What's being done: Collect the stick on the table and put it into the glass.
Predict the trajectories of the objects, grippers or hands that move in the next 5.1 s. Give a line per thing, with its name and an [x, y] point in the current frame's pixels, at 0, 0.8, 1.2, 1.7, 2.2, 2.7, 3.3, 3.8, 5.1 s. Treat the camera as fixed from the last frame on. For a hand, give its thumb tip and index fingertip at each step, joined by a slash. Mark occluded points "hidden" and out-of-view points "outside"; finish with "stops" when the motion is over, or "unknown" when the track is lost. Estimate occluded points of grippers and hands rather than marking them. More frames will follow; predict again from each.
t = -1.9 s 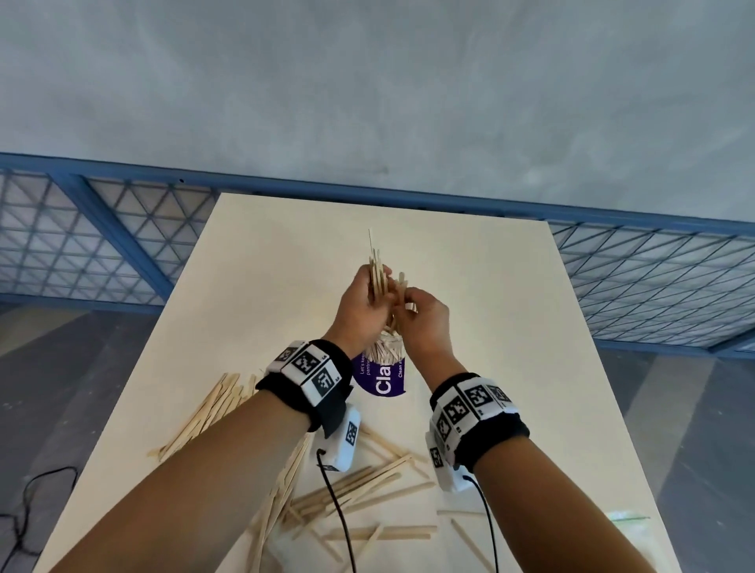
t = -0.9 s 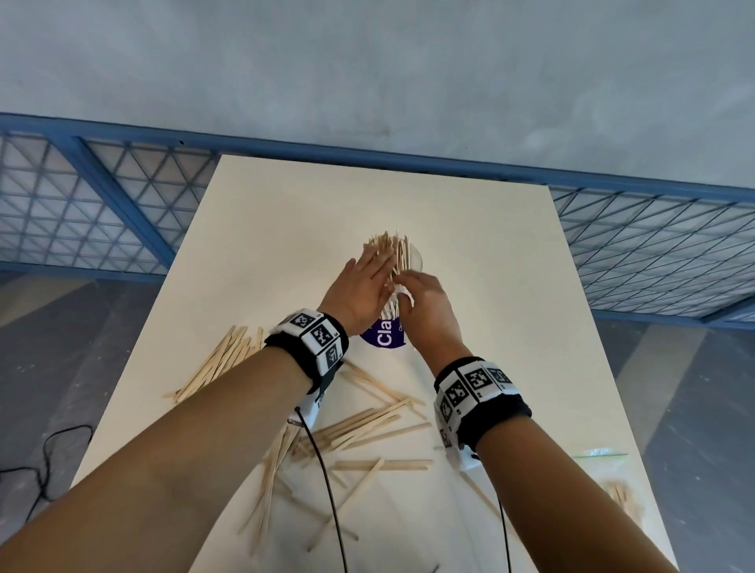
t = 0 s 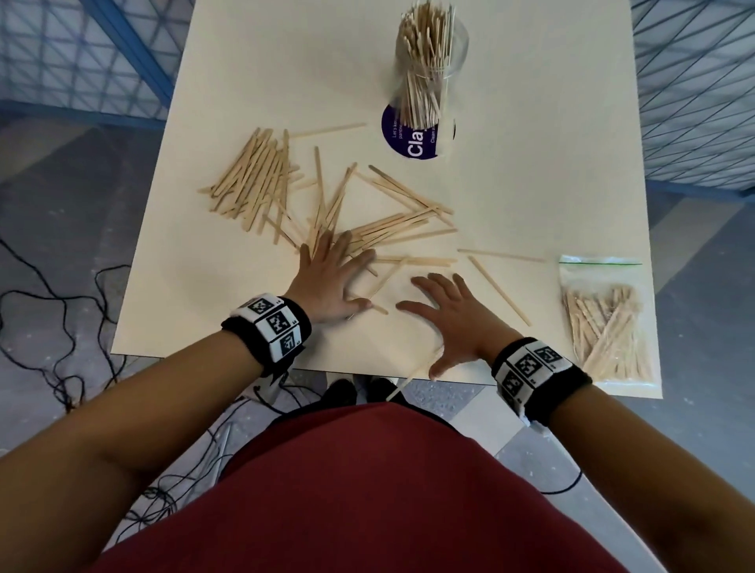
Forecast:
small bunch of wooden sticks: [328, 219] [374, 208] [382, 197] [401, 200] [392, 209] [401, 202] [415, 203] [406, 201] [419, 170]
small bunch of wooden sticks: [395, 226] [395, 226] [431, 232] [438, 232] [430, 228] [433, 227] [430, 225] [419, 224] [447, 219]
left hand: [371, 304]/[371, 249] [378, 274]/[362, 228] [368, 250]/[383, 229] [401, 262]/[394, 222] [434, 267]/[432, 259] [390, 239]/[364, 217] [371, 230]/[368, 228] [361, 220]/[359, 217] [402, 198]/[399, 196]
right hand: [432, 378]/[401, 302] [478, 271]/[466, 260] [487, 276]/[488, 263] [471, 263]/[467, 248] [452, 262]/[450, 257] [482, 273]/[471, 264] [478, 270]/[468, 271] [466, 240]/[455, 212] [450, 232]/[439, 225]

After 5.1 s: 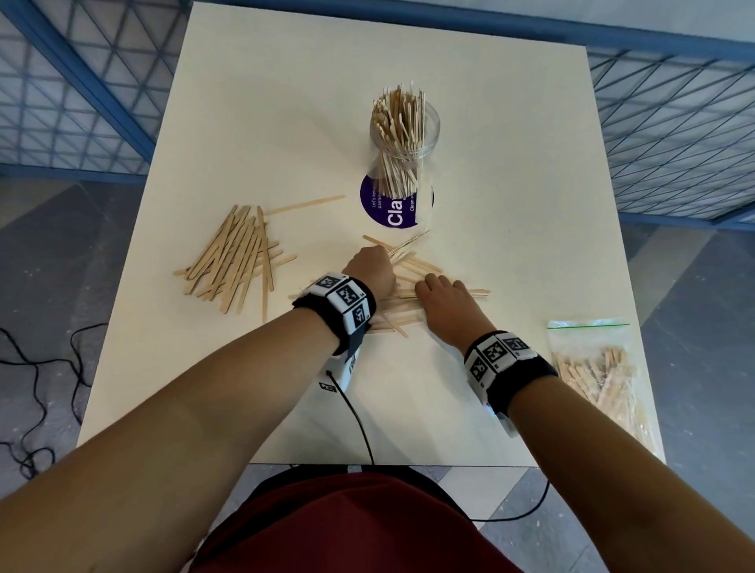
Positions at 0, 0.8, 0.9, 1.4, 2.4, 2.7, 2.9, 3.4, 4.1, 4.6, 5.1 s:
small bunch of wooden sticks: [399, 250] [366, 215] [365, 203] [332, 200] [374, 2] [394, 71] [398, 90] hidden hidden hidden hidden
small bunch of wooden sticks: [431, 291] [408, 278] [408, 279] [411, 271] [420, 41] [411, 76] [412, 83] hidden hidden hidden hidden
thin bunch of wooden sticks: hidden hidden hidden hidden [408, 236] [408, 236] [408, 236] [408, 236] [397, 268] [393, 310] [387, 311]
left hand: [384, 270]/[381, 265] [356, 252]/[360, 247] [351, 233]/[362, 235] [331, 214]/[353, 226] [381, 44]/[398, 50] [404, 35]/[404, 42] [393, 53]/[409, 66] [403, 113]/[415, 107] [358, 347]/[349, 276] [348, 310]/[356, 302] [327, 303]/[331, 303]
right hand: [434, 303]/[423, 294] [440, 299]/[435, 299] [436, 299]/[433, 299] [437, 294]/[430, 296] [423, 73]/[415, 74] [404, 99]/[406, 98] [407, 89]/[405, 94] [423, 110]/[415, 109] [392, 307]/[415, 266] [397, 320]/[398, 300] [403, 320]/[408, 302]

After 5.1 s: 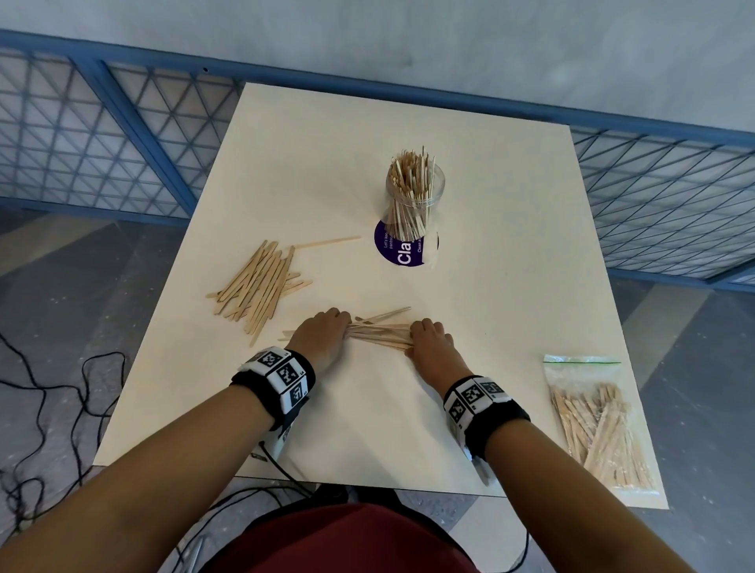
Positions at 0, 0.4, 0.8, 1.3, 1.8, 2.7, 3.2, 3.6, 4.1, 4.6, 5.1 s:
thin bunch of wooden sticks: [373, 332] [377, 334] [376, 332] [377, 321] [379, 318] [338, 203] [360, 217] [418, 272] [383, 252] [362, 214] [392, 216]
thin bunch of wooden sticks: [395, 334] [396, 336] [397, 332] [400, 323] [405, 319] [395, 254] [414, 244] [467, 198] [454, 238] [406, 251] [428, 211]
left hand: [341, 328]/[343, 329] [362, 333]/[355, 337] [353, 334]/[355, 336] [372, 322]/[359, 325] [364, 312]/[362, 323] [340, 209]/[358, 218] [370, 237]/[382, 244] [397, 279]/[401, 309] [388, 242]/[400, 261] [367, 219]/[380, 223] [381, 223]/[407, 235]
right hand: [409, 348]/[414, 333] [425, 348]/[411, 337] [422, 355]/[415, 367] [417, 335]/[412, 323] [427, 333]/[418, 320] [394, 282]/[393, 300] [406, 268]/[407, 288] [451, 224]/[441, 238] [435, 250]/[427, 261] [395, 282]/[392, 292] [416, 245]/[405, 257]

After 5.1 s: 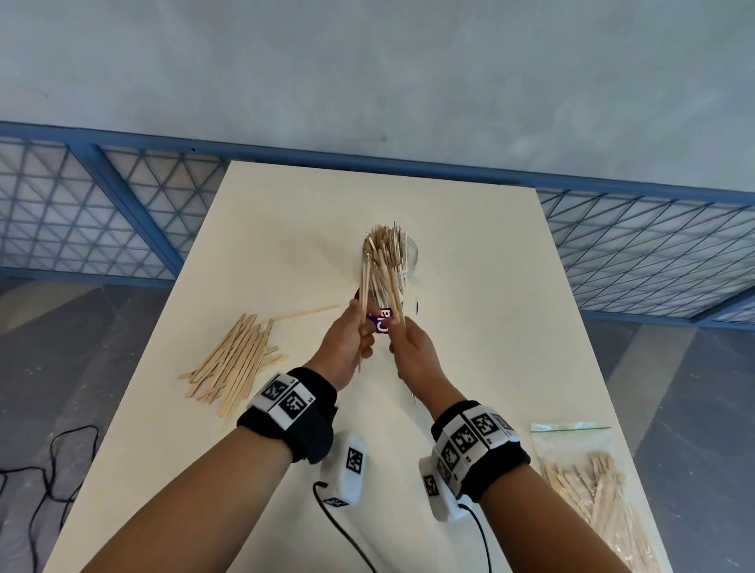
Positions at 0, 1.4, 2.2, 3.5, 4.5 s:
thin bunch of wooden sticks: [363, 295] [375, 205] [386, 238] hidden hidden
thin bunch of wooden sticks: [394, 298] [390, 232] hidden hidden hidden
thick bunch of wooden sticks: [232, 360] [232, 360] [232, 360] [291, 354] [301, 356]
bunch of wooden sticks: hidden hidden hidden [285, 342] [324, 393]
left hand: [355, 301]/[379, 313] [390, 206]/[383, 197] [392, 245]/[398, 244] [260, 373]/[258, 347] [276, 386]/[277, 391]
right hand: [390, 321]/[379, 333] [399, 247]/[386, 243] [397, 255]/[393, 244] [298, 361]/[290, 330] [334, 404]/[322, 376]

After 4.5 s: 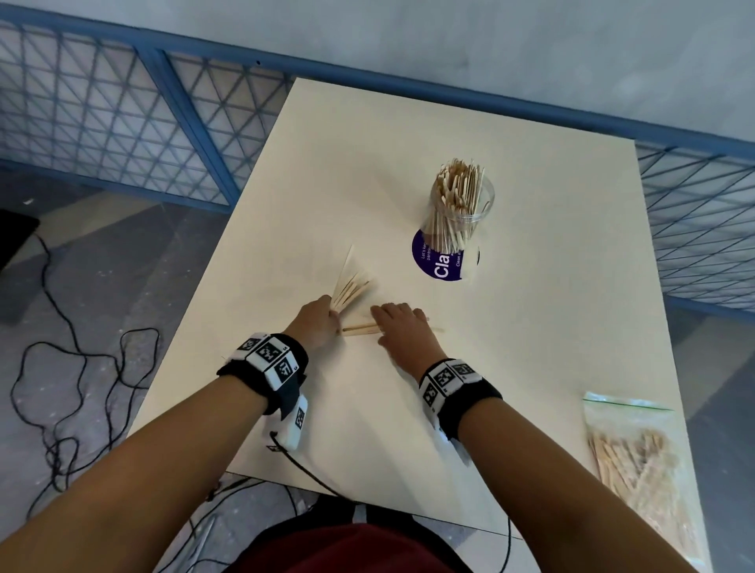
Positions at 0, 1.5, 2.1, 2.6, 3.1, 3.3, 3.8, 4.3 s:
thick bunch of wooden sticks: [347, 293] [444, 116] [471, 135] [479, 168] [476, 165] hidden hidden hidden
bunch of wooden sticks: [375, 328] [569, 134] [480, 178] [484, 189] hidden hidden hidden hidden
left hand: [331, 315]/[331, 319] [442, 142]/[451, 125] [479, 144]/[481, 134] [474, 157]/[482, 163] [471, 195]/[475, 197] [476, 166]/[472, 146] [466, 187]/[467, 165] [467, 171]/[468, 161]
right hand: [384, 340]/[375, 312] [539, 158]/[534, 148] [479, 177]/[476, 171] [478, 184]/[478, 167] [481, 193]/[473, 194] [466, 192]/[480, 169] [469, 165]/[470, 158] [472, 169]/[465, 162]

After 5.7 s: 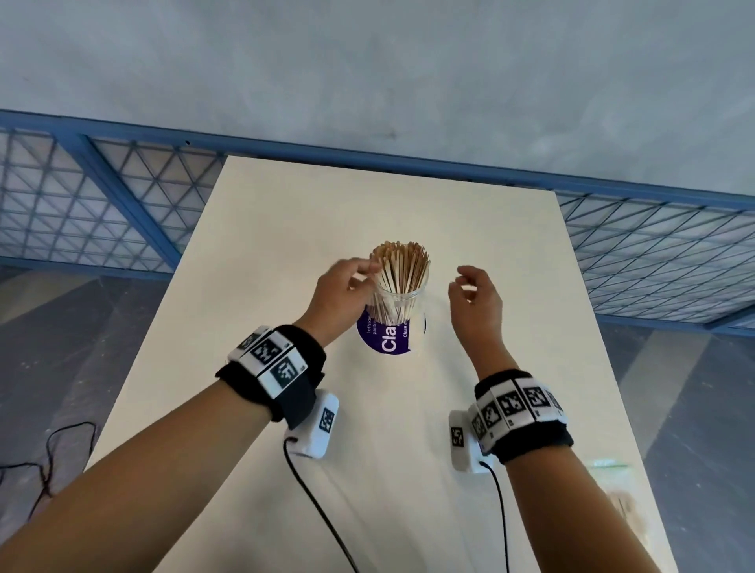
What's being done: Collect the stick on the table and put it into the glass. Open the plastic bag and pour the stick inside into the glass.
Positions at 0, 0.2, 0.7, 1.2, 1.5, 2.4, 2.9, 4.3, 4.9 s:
clear zip bag of sticks: [622, 502] [622, 502] [622, 502] [544, 480] [541, 483] [441, 409] [416, 412] [403, 399] [431, 382]
left hand: [373, 273]/[379, 261] [378, 328]/[388, 324] [443, 443]/[452, 439] [558, 519]/[564, 524] [590, 554]/[593, 556] [510, 481]/[505, 483] [453, 457]/[464, 454] [424, 418]/[430, 439] [462, 423]/[474, 445]
right hand: [456, 280]/[457, 264] [449, 328]/[442, 317] [488, 407]/[477, 394] [651, 550]/[645, 517] outside [568, 479]/[549, 467] [461, 472]/[472, 480] [442, 441]/[457, 461] [466, 433]/[479, 451]

